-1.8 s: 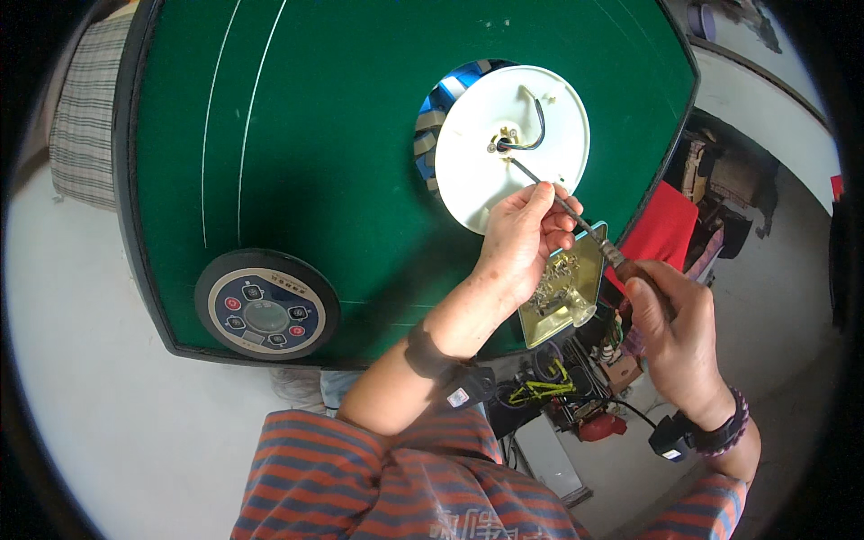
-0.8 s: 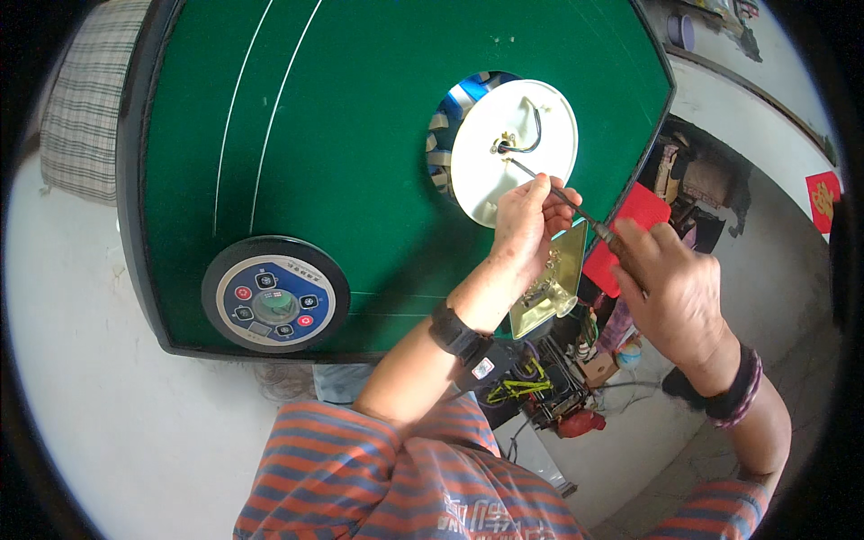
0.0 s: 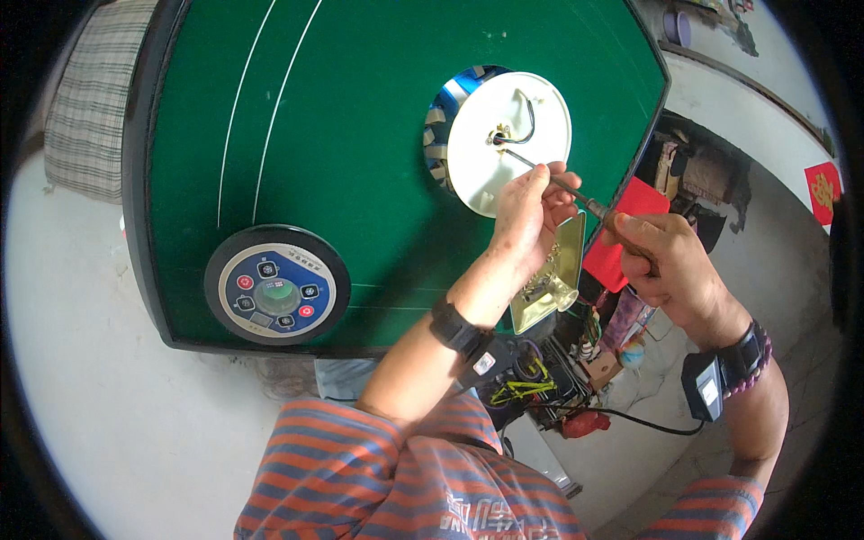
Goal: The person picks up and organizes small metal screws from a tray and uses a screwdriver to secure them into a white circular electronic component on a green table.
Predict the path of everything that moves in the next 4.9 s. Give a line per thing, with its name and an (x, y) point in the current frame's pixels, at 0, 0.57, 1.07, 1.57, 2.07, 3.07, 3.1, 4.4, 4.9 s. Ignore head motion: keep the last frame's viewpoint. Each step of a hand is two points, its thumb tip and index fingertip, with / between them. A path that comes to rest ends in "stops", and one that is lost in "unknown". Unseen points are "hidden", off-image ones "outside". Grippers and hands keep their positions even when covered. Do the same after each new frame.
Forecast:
wooden-handled screwdriver: (589, 204) (595, 202) (593, 210) (595, 209) (593, 205) (593, 207) (593, 207) (588, 219) (626, 310)
left hand: (540, 160)/(559, 168) (546, 163)/(561, 170) (545, 163)/(562, 171) (542, 161)/(560, 170) (544, 162)/(561, 170) (551, 166)/(565, 177) (551, 166)/(565, 177) (494, 143)/(492, 142) (479, 136)/(476, 129)
right hand: (623, 221)/(614, 248) (627, 243)/(631, 226) (623, 234)/(629, 230) (623, 240)/(634, 205) (628, 228)/(640, 222) (625, 243)/(641, 220) (626, 242)/(643, 224) (617, 247)/(617, 254) (635, 345)/(623, 341)

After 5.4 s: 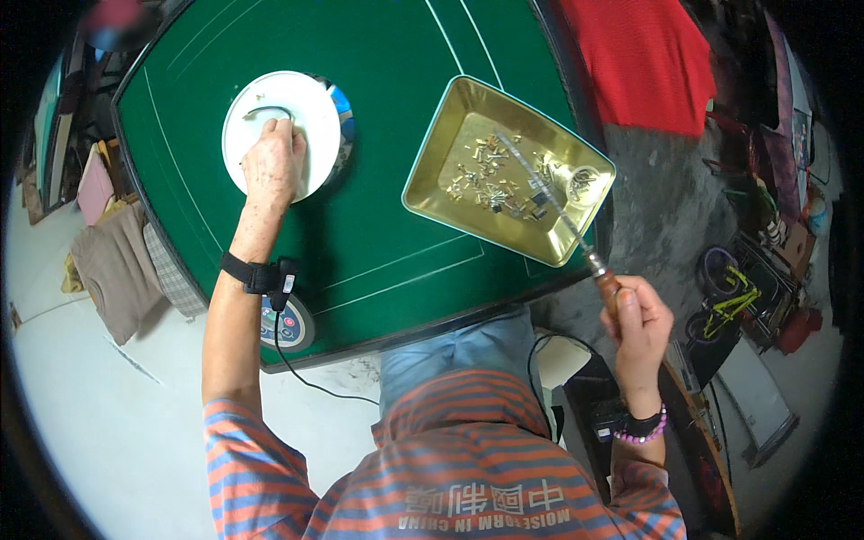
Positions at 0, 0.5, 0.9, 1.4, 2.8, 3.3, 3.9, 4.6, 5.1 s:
wooden-handled screwdriver: (578, 238) (575, 257) hidden hidden hidden (700, 259) (693, 252) (642, 239) (567, 182)
left hand: (297, 135)/(289, 138) (312, 146)/(306, 146) (481, 200)/(482, 194) (500, 202)/(498, 194) (482, 200)/(478, 192) (473, 197)/(473, 184) (499, 186)/(498, 182) (497, 187)/(505, 202) (489, 196)/(496, 211)
right hand: (619, 288)/(603, 288) (597, 308)/(587, 297) (728, 354)/(709, 351) (734, 331)/(720, 360) (713, 324)/(685, 343) (649, 287)/(656, 305) (657, 281)/(653, 290) (591, 258)/(590, 251) (521, 223)/(525, 210)

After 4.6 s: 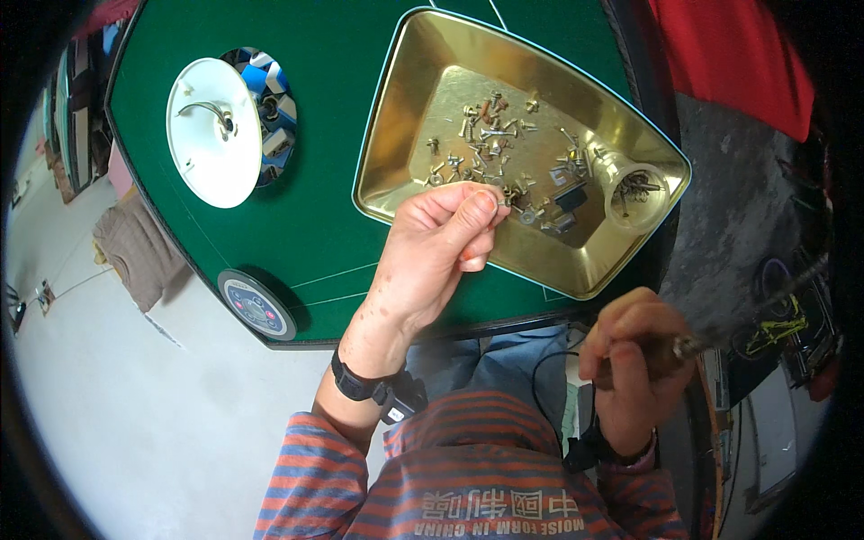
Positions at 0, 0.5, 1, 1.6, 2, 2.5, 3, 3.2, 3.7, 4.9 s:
wooden-handled screwdriver: (709, 337) (605, 197) (549, 185) (494, 185) (357, 155) (353, 235) (325, 237) (332, 237) (249, 194) (195, 137)
small metal screw: (501, 197) (483, 225) (456, 255) (416, 276) (320, 263) (229, 197) (220, 194) (226, 192) (244, 143) (216, 143)
left hand: (486, 189)/(503, 210) (465, 207)/(483, 227) (429, 252)/(441, 249) (401, 275)/(410, 262) (308, 257)/(310, 249) (224, 201)/(234, 191) (216, 199)/(225, 186) (224, 197)/(229, 190) (238, 154)/(250, 142) (227, 145)/(253, 108)
right hand: (616, 346)/(618, 330) (513, 259)/(523, 238) (461, 264)/(466, 248) (423, 280)/(426, 277) (366, 274)/(363, 260) (375, 325)/(383, 277) (334, 322)/(347, 271) (349, 327)/(352, 278) (259, 301)/(201, 216) (154, 173)/(151, 138)

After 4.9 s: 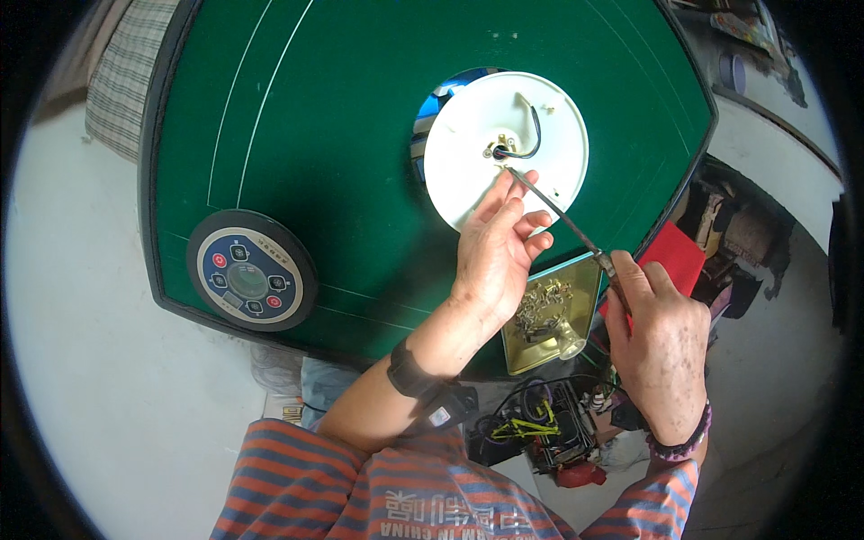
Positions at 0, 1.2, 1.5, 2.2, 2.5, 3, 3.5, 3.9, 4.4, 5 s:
wooden-handled screwdriver: (590, 244) (595, 228) (597, 225) (597, 231) (598, 241) (590, 245) (549, 360) (508, 391) (479, 366) (528, 361)
gold metal tray of screws: (551, 313) (551, 313) (551, 313) (551, 313) (551, 313) (551, 313) (551, 313) (551, 313) (553, 313) (526, 340)
small metal screw: (508, 169) (492, 165) (489, 163) (489, 163) hidden hidden hidden hidden hidden hidden
left hand: (520, 196)/(520, 167) (547, 190)/(568, 188) (549, 183)/(568, 187) (547, 182)/(565, 192) (521, 192)/(516, 185) (500, 162)/(495, 162) (463, 273)/(472, 270) (479, 331)/(489, 330) (480, 305)/(488, 304) (442, 357)/(449, 361)
right hand: (620, 294)/(627, 259) (630, 258)/(646, 267) (647, 288)/(653, 236) (635, 278)/(661, 283) (638, 285)/(657, 294) (618, 293)/(639, 302) (574, 404)/(590, 388) (529, 420)/(526, 411) (470, 382)/(479, 372) (500, 376)/(506, 370)

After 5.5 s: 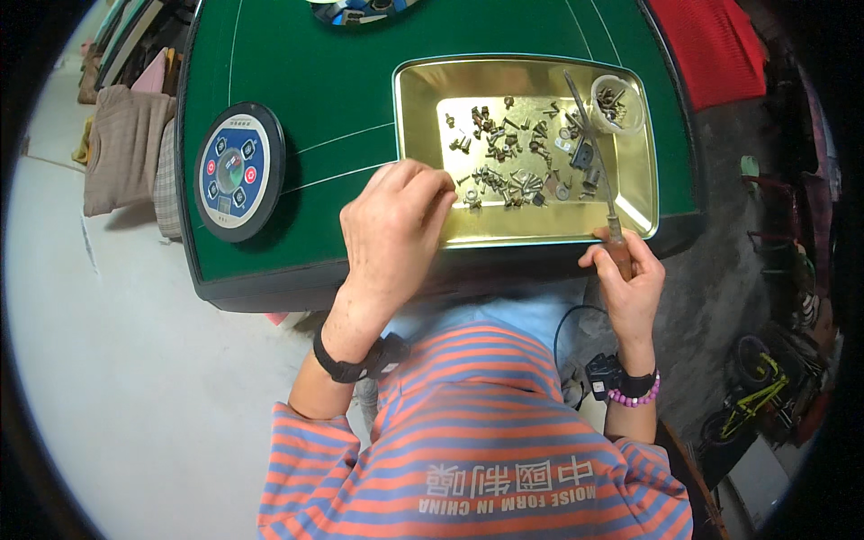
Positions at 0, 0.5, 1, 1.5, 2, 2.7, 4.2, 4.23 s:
wooden-handled screwdriver: (606, 189) (611, 186) (615, 186) (597, 198) (584, 196) (588, 193) (621, 169) (621, 169)
gold metal tray of screws: (524, 151) (534, 131) stops
small metal screw: hidden hidden (491, 155) (474, 151) (460, 134) (412, 45) (474, 90) (475, 93)
left hand: (445, 191)/(444, 184) (489, 179)/(478, 174) (481, 146)/(488, 158) (461, 146)/(469, 157) (448, 127)/(460, 130) (408, 41)/(412, 42) (464, 88)/(465, 83) (465, 91)/(466, 85)
right hand: (600, 250)/(597, 232) (605, 243)/(604, 222) (600, 260)/(595, 237) (593, 277)/(588, 253) (585, 262)/(585, 243) (581, 229)/(583, 226) (581, 218)/(583, 212) (580, 218)/(583, 212)

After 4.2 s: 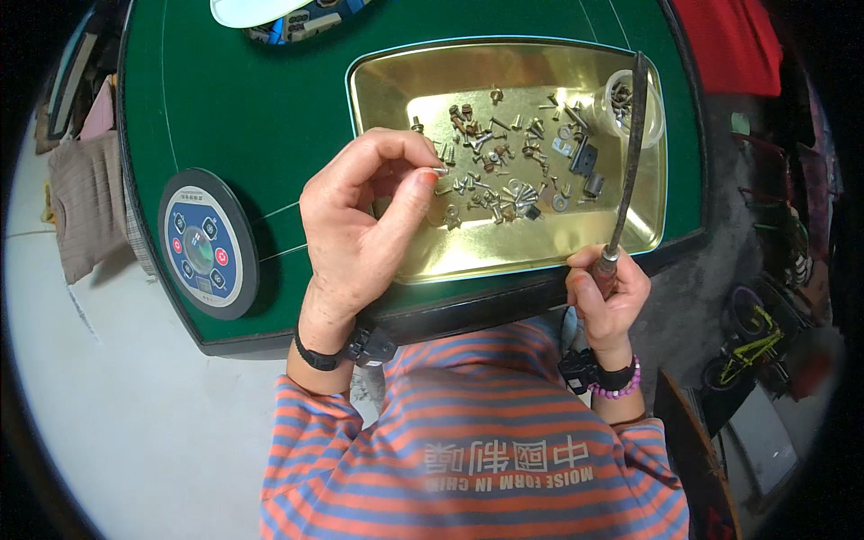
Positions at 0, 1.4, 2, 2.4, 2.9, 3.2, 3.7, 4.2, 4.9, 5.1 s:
wooden-handled screwdriver: (622, 216) (601, 168) stops
small metal screw: (440, 170) (418, 142) (447, 179) (466, 199) (460, 185) (455, 177) (435, 162) (448, 179) (476, 199) (480, 199)
small metal screw: hidden hidden (529, 215) (508, 216) (496, 189) (486, 173) (482, 154) (497, 181) (494, 203) (495, 202)
left hand: (427, 172)/(427, 159) (406, 139)/(412, 134) (434, 167)/(441, 167) (455, 186)/(472, 195) (445, 180)/(467, 184) (443, 175)/(456, 175) (415, 152)/(445, 162) (429, 170)/(455, 186) (465, 196)/(474, 186) (466, 198)/(475, 189)
right hand: (571, 270)/(574, 261) (526, 203)/(527, 197) (527, 227)/(521, 210) (507, 225)/(503, 207) (487, 193)/(485, 188) (481, 170)/(480, 173) (498, 147)/(467, 151) (513, 175)/(483, 170) (502, 205)/(506, 188) (502, 202)/(504, 185)

